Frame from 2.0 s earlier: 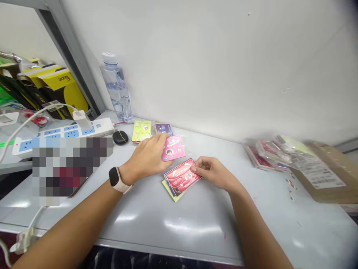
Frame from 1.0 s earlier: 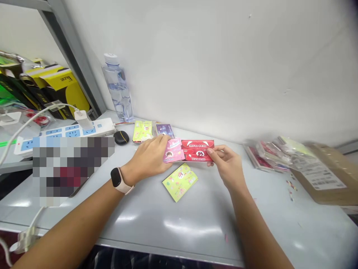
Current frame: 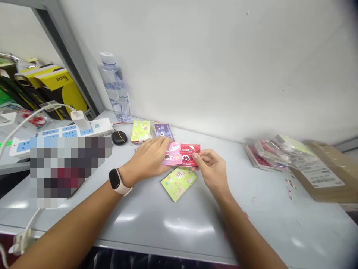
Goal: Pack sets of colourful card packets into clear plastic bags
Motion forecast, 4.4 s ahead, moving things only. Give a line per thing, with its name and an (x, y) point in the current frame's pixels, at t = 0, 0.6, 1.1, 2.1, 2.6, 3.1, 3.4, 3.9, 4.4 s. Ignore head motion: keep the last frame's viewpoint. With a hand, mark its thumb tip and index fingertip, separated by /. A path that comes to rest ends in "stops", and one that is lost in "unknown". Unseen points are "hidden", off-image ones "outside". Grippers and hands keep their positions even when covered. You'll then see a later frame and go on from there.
clear plastic bag with card packets: (172, 155) (173, 154) (175, 158) (169, 166) (170, 166) (173, 165) (176, 162) (175, 163) (171, 151)
red and blue-backed card packets: (188, 155) (189, 154) (188, 152) (149, 169) (151, 168) (154, 167) (157, 163) (156, 164) hidden
black earbud: hidden hidden hidden hidden hidden (126, 163) (131, 156) (128, 156) (128, 156)
right hand: (192, 152)/(197, 158) (194, 151)/(198, 157) (186, 156)/(188, 161) (181, 161)/(183, 156) (183, 161)/(186, 157) (186, 160)/(187, 157) (189, 157)/(189, 154) (189, 158)/(189, 155) (200, 147)/(193, 150)

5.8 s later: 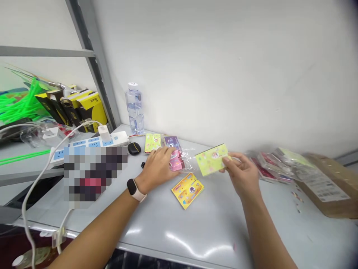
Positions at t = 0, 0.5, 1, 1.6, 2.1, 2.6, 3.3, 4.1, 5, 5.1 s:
green card packet: (213, 160) (202, 160) (193, 163) (180, 165) (176, 160) (175, 161) (177, 163) hidden hidden hidden
yellow card packet: (187, 191) (187, 191) (187, 191) (187, 191) (186, 190) (195, 190) (195, 162) (179, 159) stops
green card packet: hidden hidden hidden hidden hidden (181, 192) (181, 192) (186, 191) (187, 191) (189, 190)
left hand: (178, 170)/(176, 153) (178, 171)/(177, 153) (183, 171)/(178, 153) (186, 172)/(180, 158) (177, 166)/(175, 156) (178, 166)/(175, 156) (185, 171)/(178, 157) (177, 166)/(175, 155) stops
right hand: (222, 158)/(225, 159) (211, 157)/(214, 157) (202, 162)/(204, 163) (192, 171)/(187, 169) (191, 185)/(198, 183) (201, 180)/(207, 181) (205, 160)/(207, 163) (191, 186)/(200, 184) (195, 185)/(204, 183) (196, 184)/(204, 181)

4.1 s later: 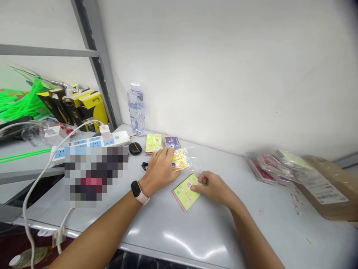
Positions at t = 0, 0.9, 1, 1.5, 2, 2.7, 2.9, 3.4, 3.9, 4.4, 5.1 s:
green card packet: (187, 191) (189, 192) (190, 190) (208, 161) (209, 160) (197, 163) (185, 166) (179, 162) (177, 161) (178, 160) (180, 162)
pink card packet: hidden hidden (188, 193) (188, 193) (188, 193) (188, 193) (188, 193) (188, 193) (187, 191) (195, 187) (209, 160)
left hand: (178, 167)/(176, 155) (178, 166)/(176, 154) (178, 166)/(176, 154) (180, 167)/(176, 154) (182, 170)/(179, 157) (183, 171)/(180, 157) (186, 173)/(181, 157) (180, 167)/(178, 155) (177, 165)/(176, 155) (178, 165)/(176, 153) (183, 169)/(179, 155)
right hand: (192, 187)/(200, 185) (196, 186)/(204, 184) (196, 184)/(204, 182) (216, 161)/(215, 165) (216, 157)/(215, 160) (205, 160)/(207, 161) (196, 166)/(194, 163) (206, 162)/(202, 165) (190, 186)/(199, 183) (198, 178)/(207, 179) (216, 158)/(222, 159)

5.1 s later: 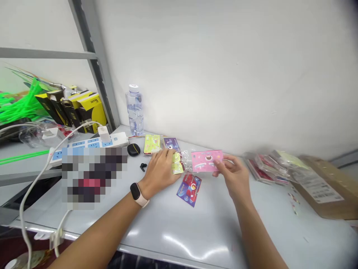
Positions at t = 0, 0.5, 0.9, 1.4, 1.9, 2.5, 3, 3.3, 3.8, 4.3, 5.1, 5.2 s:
clear plastic bag with card packets: (177, 162) (178, 166) (179, 167) (176, 160) (176, 159) (178, 163) (181, 165) (181, 166) (182, 168) (185, 168) (189, 177) (189, 177)
pink card packet: (207, 161) (194, 165) (182, 167) (176, 160) (176, 159) (179, 163) hidden hidden hidden hidden hidden hidden
red and blue card packet: (189, 189) (189, 189) (189, 189) (189, 189) (192, 196) (201, 160) (182, 165) (181, 166) (182, 168) (184, 169) (189, 178) (189, 178)
left hand: (181, 169)/(177, 156) (183, 173)/(180, 157) (184, 172)/(181, 158) (177, 165)/(174, 154) (177, 170)/(174, 154) (179, 173)/(179, 155) (184, 173)/(181, 157) (184, 172)/(183, 156) (186, 173)/(186, 155) (197, 182)/(189, 156) (189, 164)/(191, 168) (188, 164)/(188, 173)
right hand: (214, 159)/(220, 159) (201, 163)/(206, 163) (193, 170)/(188, 171) (193, 186)/(199, 181) (197, 187)/(200, 182) (210, 159)/(214, 161) (196, 169)/(190, 167) (190, 174)/(185, 168) (190, 180)/(186, 169) (197, 169)/(194, 163) (207, 169)/(201, 170) (207, 171)/(200, 174)

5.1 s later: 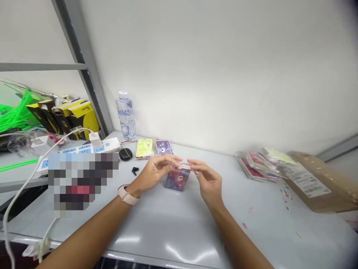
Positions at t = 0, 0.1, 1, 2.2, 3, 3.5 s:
clear plastic bag with card packets: (177, 176) (177, 176) (174, 181) (181, 147) (180, 147) (174, 148)
red and blue card packet: (177, 178) (177, 178) (174, 183) (181, 146) (180, 147) (174, 147)
left hand: (177, 164)/(180, 168) (176, 164)/(177, 173) (179, 176)/(176, 155) (162, 160)/(166, 157) (162, 161)/(166, 158) (161, 159)/(165, 156)
right hand: (195, 168)/(190, 170) (196, 170)/(188, 173) (185, 175)/(183, 177) (187, 156)/(185, 156) (187, 156)/(181, 150) (181, 154)/(174, 149)

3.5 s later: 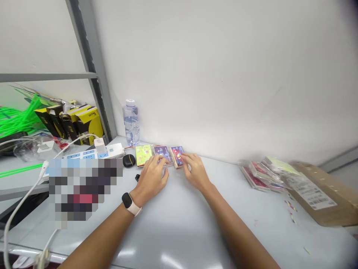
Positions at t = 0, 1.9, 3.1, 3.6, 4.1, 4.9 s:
clear plastic bag: (284, 168) (280, 166) (182, 182) (181, 178) (181, 180) (176, 171)
green-topped stack of card packets: (285, 167) (280, 166) (182, 183) (182, 179) (182, 181) (209, 164)
left hand: (165, 168)/(169, 164) (166, 171)/(170, 165) (181, 183)/(184, 176) (182, 192)/(181, 164) (173, 186)/(184, 169) (175, 179)/(174, 161)
right hand: (185, 162)/(177, 157) (271, 164)/(279, 164) (195, 169)/(194, 174) (191, 169)/(188, 174) (188, 179)/(186, 176) (223, 159)/(222, 160)

